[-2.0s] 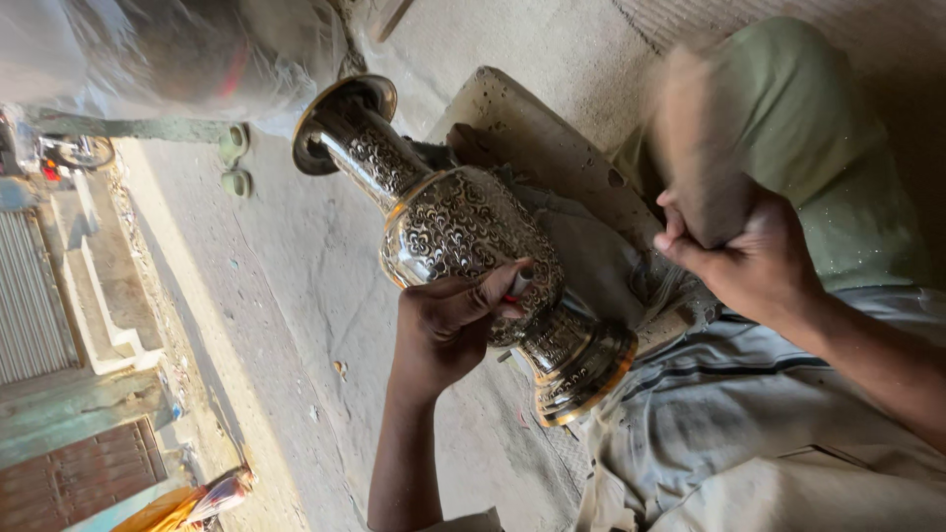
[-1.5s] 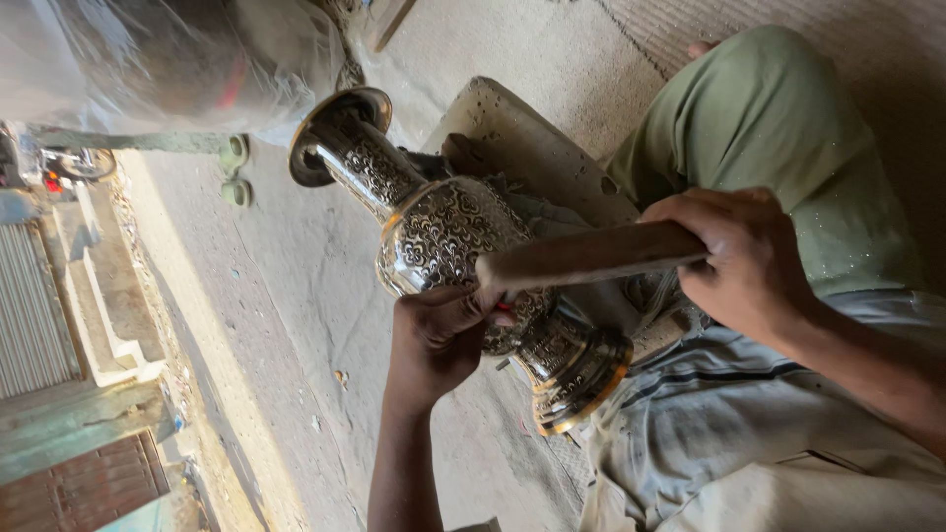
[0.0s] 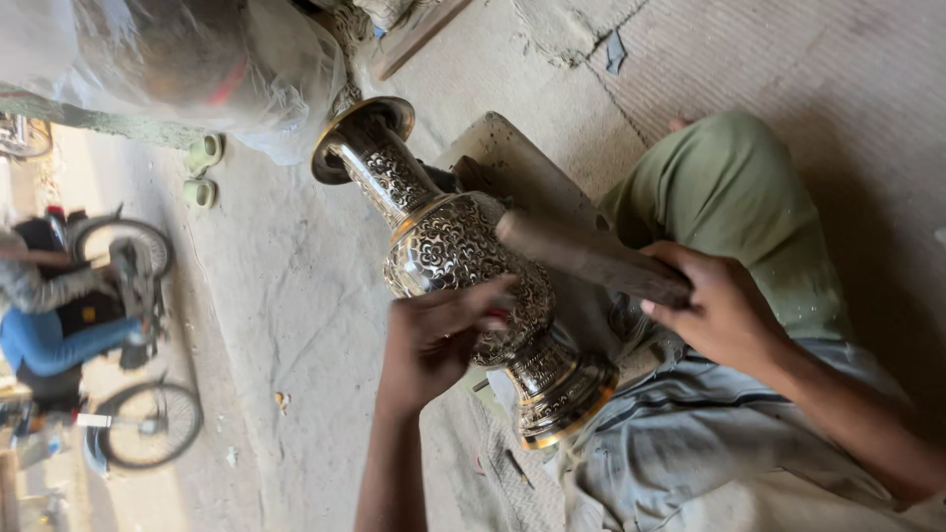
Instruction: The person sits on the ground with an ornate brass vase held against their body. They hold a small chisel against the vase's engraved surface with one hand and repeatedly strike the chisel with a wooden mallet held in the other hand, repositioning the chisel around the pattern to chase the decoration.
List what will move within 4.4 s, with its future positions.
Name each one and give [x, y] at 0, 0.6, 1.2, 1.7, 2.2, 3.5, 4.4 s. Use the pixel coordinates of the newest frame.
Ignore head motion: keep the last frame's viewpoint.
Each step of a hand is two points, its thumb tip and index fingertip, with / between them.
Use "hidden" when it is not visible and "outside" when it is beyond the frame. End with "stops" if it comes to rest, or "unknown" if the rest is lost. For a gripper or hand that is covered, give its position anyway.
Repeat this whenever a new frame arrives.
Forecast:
wooden mallet stick: [599, 259] [603, 250] [531, 244] [586, 245] [520, 237] [506, 284] [595, 169]
small metal chisel: hidden [488, 317] [486, 332] [482, 336] [478, 341] hidden [485, 318]
left hand: [475, 329]/[499, 286] [511, 326]/[478, 298] [499, 330]/[472, 316] [501, 334]/[468, 333] [493, 336]/[470, 322] [491, 343]/[469, 331] [494, 328]/[476, 297]
right hand: [643, 309]/[639, 272] [688, 264]/[652, 226] [639, 208]/[574, 184] [649, 201]/[581, 202] [615, 218]/[587, 206] [588, 245]/[575, 233] [602, 219]/[594, 175]

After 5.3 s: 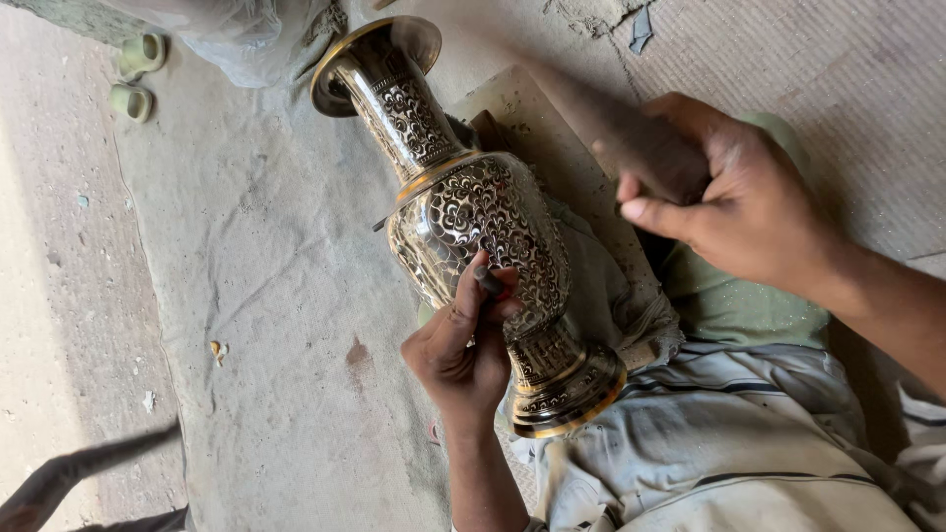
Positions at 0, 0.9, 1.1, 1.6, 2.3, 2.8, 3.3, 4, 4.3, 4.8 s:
wooden mallet stick: [613, 126] [583, 198] [584, 198] [554, 194] [474, 191] [471, 208] [595, 231] [613, 206] [529, 225] [563, 263]
small metal chisel: [488, 281] hidden hidden [472, 284] [475, 280] [467, 282] [477, 291] [464, 300] [446, 308] hidden
left hand: [496, 299]/[481, 254] [489, 298]/[461, 267] [490, 299]/[457, 274] [488, 303]/[454, 268] [494, 298]/[462, 270] [476, 305]/[451, 263] [490, 300]/[468, 268] [472, 302]/[463, 279] [461, 313]/[440, 287] [438, 324]/[449, 306]
right hand: [639, 207]/[628, 166] [663, 163]/[595, 161] [652, 147]/[605, 163] [633, 165]/[565, 152] [608, 187]/[558, 157] [599, 184]/[567, 169] [657, 247]/[629, 198] [689, 185]/[650, 161] [655, 209]/[612, 185] [629, 212]/[612, 214]

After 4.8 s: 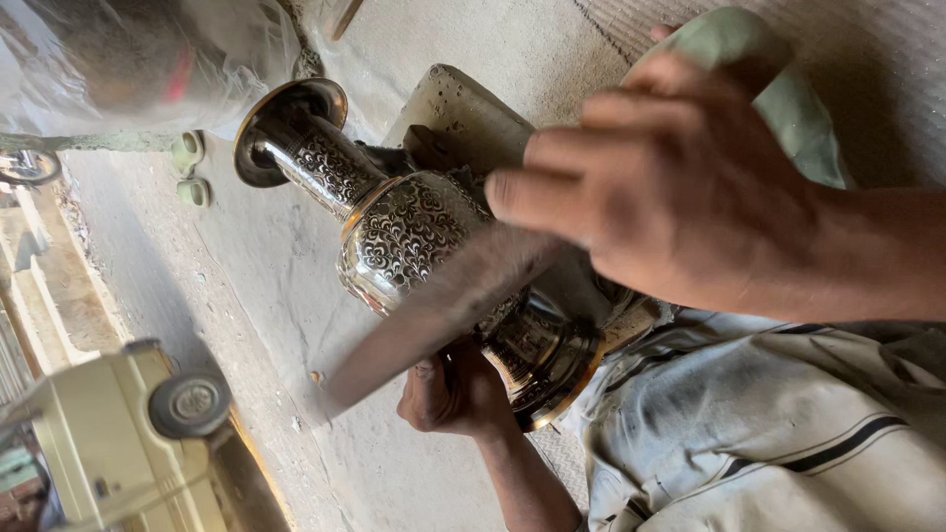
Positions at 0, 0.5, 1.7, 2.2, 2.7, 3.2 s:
wooden mallet stick: [495, 266] [472, 296] [500, 254] [564, 211] [558, 229] [516, 253]
small metal chisel: hidden hidden hidden [446, 328] [476, 306] hidden
left hand: [429, 339]/[436, 320] [443, 330]/[441, 327] [447, 317]/[411, 314] [465, 319]/[430, 307] [476, 316]/[462, 289] [442, 328]/[433, 311]
right hand: [548, 196]/[529, 204] [567, 223]/[518, 211] [579, 199]/[536, 199] [650, 217]/[608, 177] [635, 219]/[616, 205] [601, 160]/[568, 188]

